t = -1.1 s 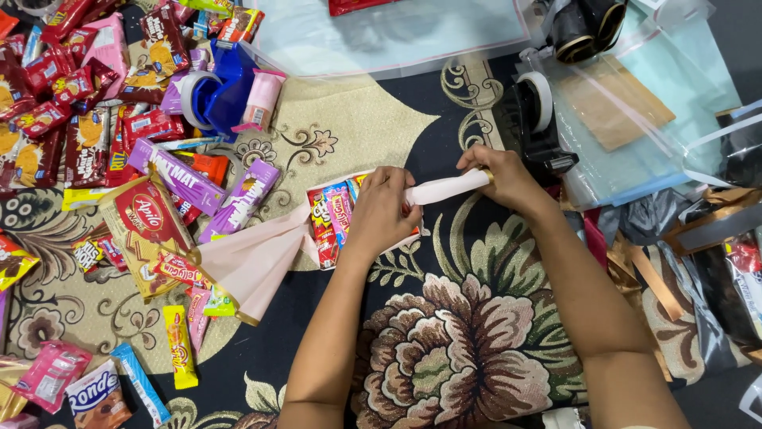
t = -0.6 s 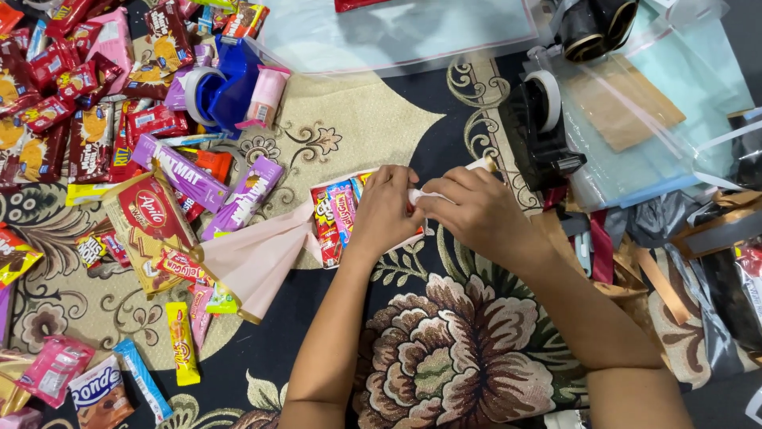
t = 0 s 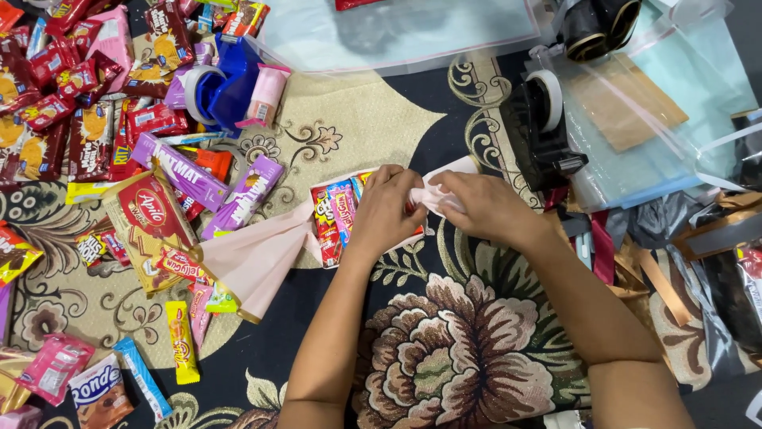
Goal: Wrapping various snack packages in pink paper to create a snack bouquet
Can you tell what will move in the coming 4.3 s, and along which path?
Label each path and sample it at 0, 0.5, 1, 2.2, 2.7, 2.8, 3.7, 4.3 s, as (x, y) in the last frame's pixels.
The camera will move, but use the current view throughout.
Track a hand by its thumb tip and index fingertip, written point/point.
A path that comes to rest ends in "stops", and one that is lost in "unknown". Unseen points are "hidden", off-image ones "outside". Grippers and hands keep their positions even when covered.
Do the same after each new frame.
left hand: (421, 212)/(420, 191) (422, 211)/(421, 194) (371, 193)/(379, 174) (309, 237)/(303, 228) (315, 242)/(318, 242) (320, 246)/(323, 248) (318, 239)/(327, 238) (326, 247)/(339, 248)
right hand: (444, 212)/(438, 189) (435, 201)/(438, 199) (436, 210)/(434, 181) (426, 201)/(414, 183) (427, 197)/(416, 183) (428, 196)/(417, 180) (429, 205)/(418, 192) (432, 205)/(418, 190)

